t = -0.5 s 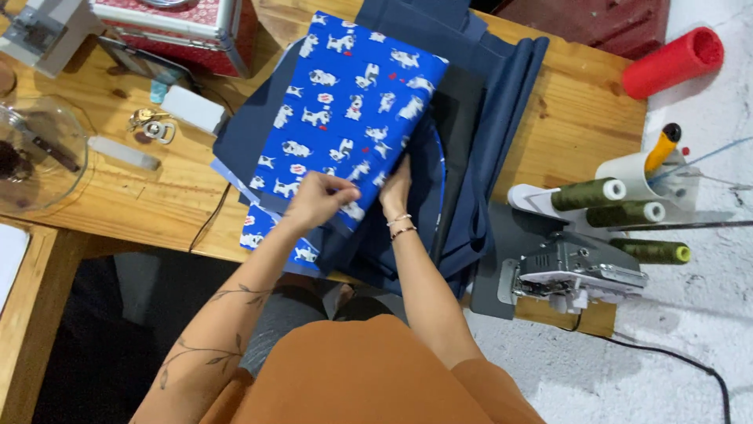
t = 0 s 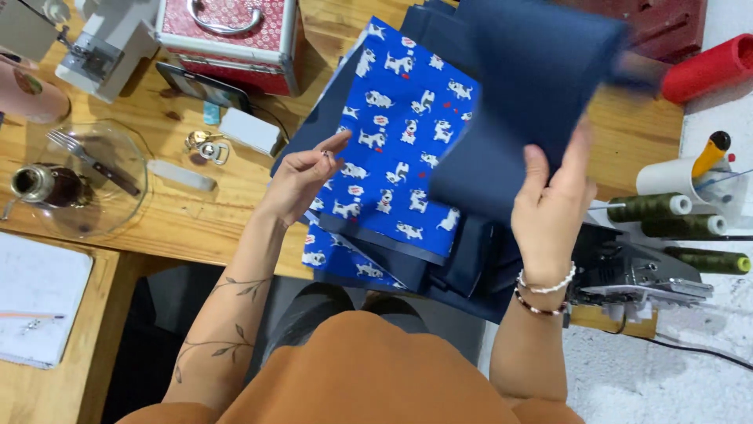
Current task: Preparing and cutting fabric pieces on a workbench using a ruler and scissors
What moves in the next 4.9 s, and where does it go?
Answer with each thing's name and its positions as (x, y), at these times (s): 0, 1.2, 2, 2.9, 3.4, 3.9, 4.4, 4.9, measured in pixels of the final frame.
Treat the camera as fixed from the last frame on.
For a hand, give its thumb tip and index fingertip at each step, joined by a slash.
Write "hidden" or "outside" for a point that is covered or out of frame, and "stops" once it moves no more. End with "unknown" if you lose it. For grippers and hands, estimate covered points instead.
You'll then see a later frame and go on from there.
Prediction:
blue dog-print fabric layers: (400, 147) (406, 164) (511, 181) (552, 182) (464, 159) (413, 159) stops
navy fabric strip: (529, 100) (127, 179) (404, 176) (421, 188) (406, 172) hidden hidden hidden
left hand: (334, 158)/(339, 167) (143, 212)/(149, 215) (407, 161)/(406, 155) (428, 163)/(426, 162) (375, 130)/(376, 131) (256, 195)/(258, 194) (258, 307)/(261, 302) outside
right hand: (527, 147)/(574, 109) (439, 94)/(433, 80) (584, 75)/(575, 79) (581, 147)/(591, 117) (457, 128)/(459, 89) (397, 150)/(427, 119) (296, 253)/(291, 238) outside

